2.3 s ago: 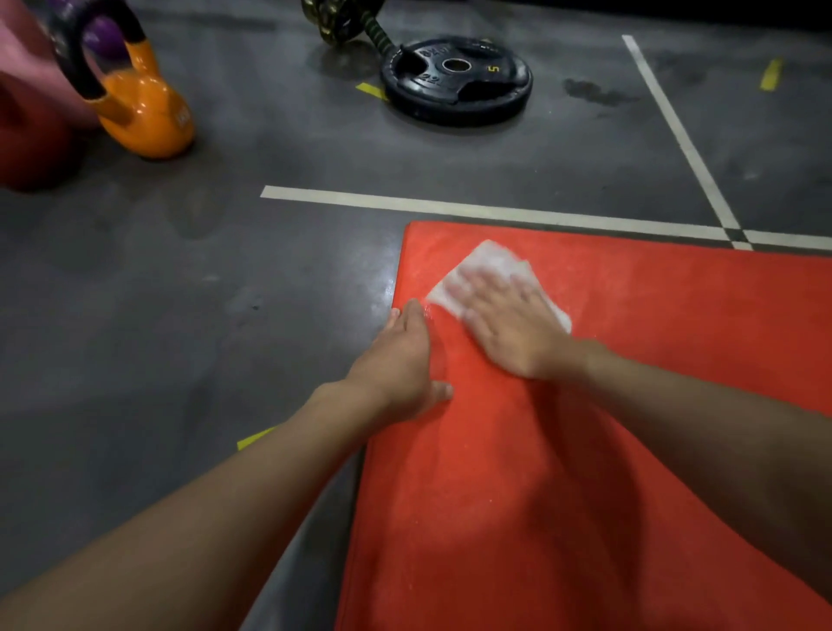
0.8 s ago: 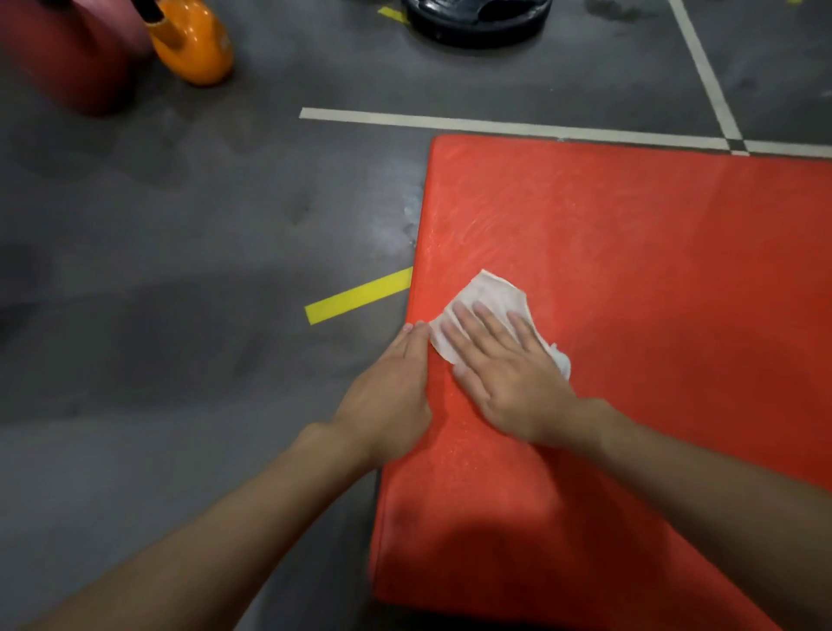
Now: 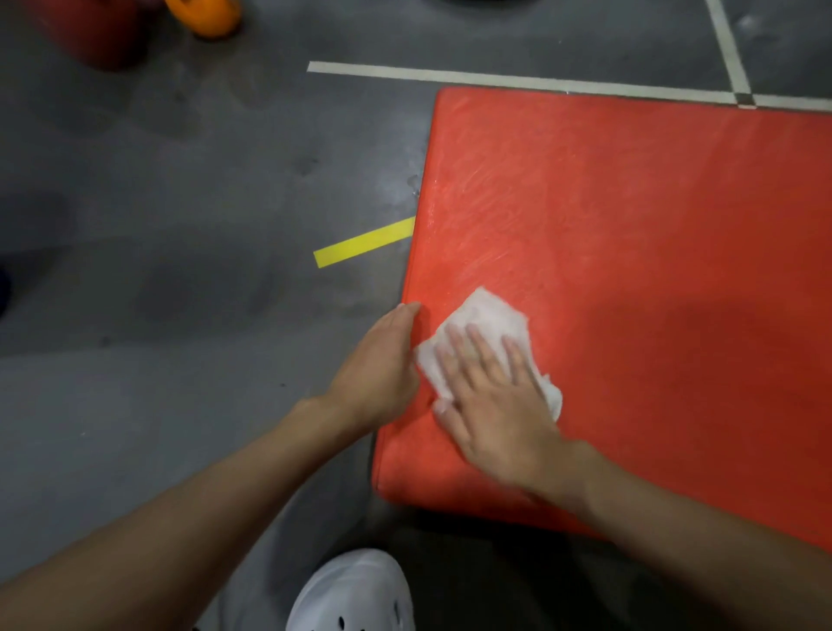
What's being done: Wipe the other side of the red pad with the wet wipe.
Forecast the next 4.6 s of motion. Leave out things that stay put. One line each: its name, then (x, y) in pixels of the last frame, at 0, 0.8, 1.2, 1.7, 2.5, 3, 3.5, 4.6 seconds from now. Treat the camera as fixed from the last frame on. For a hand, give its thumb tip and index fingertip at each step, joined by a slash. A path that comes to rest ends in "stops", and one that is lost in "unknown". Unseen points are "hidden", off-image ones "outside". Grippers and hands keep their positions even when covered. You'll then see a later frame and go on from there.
white wet wipe: (486, 336) (434, 347) (439, 297) (437, 258) (486, 90) (475, 157) (489, 240) (482, 118)
left hand: (403, 352)/(413, 299) (386, 287)/(405, 307) (372, 268)/(395, 289) (381, 244)/(407, 256) (470, 251)/(443, 180) (432, 176)/(440, 176) (443, 187)/(455, 164) (447, 224)/(438, 168)
right hand: (442, 402)/(444, 352) (419, 405)/(393, 366) (408, 361)/(394, 320) (418, 308)/(396, 276) (456, 105)/(456, 84) (441, 197)/(440, 162) (504, 203)/(487, 166) (502, 131)/(476, 99)

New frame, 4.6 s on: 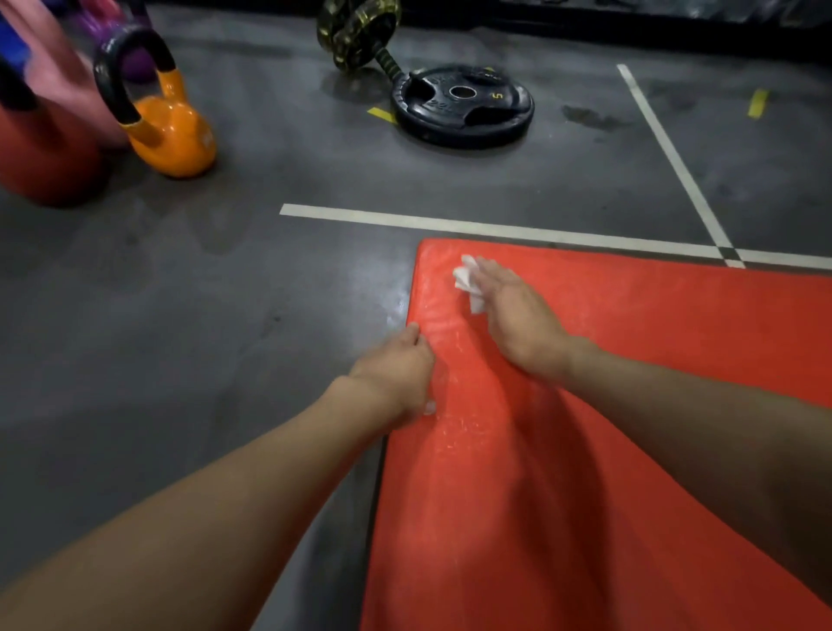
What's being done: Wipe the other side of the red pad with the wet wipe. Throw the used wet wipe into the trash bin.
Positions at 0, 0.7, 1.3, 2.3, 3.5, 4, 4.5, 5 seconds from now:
white wet wipe: (469, 282) (429, 304) outside (710, 469) (654, 368) outside hidden hidden
left hand: (432, 406)/(420, 332) (424, 394)/(421, 352) (405, 462)/(415, 426) (539, 512)/(554, 457) (582, 482)/(566, 350) (645, 530)/(647, 431) unknown
right hand: (493, 298)/(462, 262) (458, 334)/(419, 292) outside (697, 516)/(704, 452) (624, 398)/(641, 354) outside unknown

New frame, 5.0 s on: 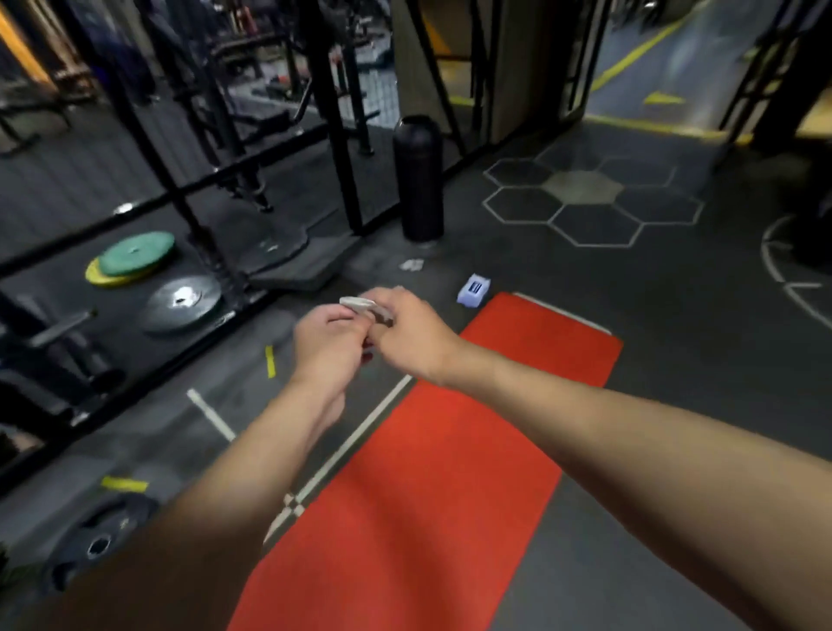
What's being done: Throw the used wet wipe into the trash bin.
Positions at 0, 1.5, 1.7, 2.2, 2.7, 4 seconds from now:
white wet wipe: (363, 307) outside outside (590, 44) (507, 66) (417, 261)
left hand: (368, 321)/(372, 321) outside outside (597, 47)/(595, 44) (507, 63)/(507, 71) (419, 260)/(418, 262)
right hand: (374, 327)/(353, 314) outside outside (610, 45)/(593, 38) (513, 66)/(517, 70) (419, 260)/(417, 263)

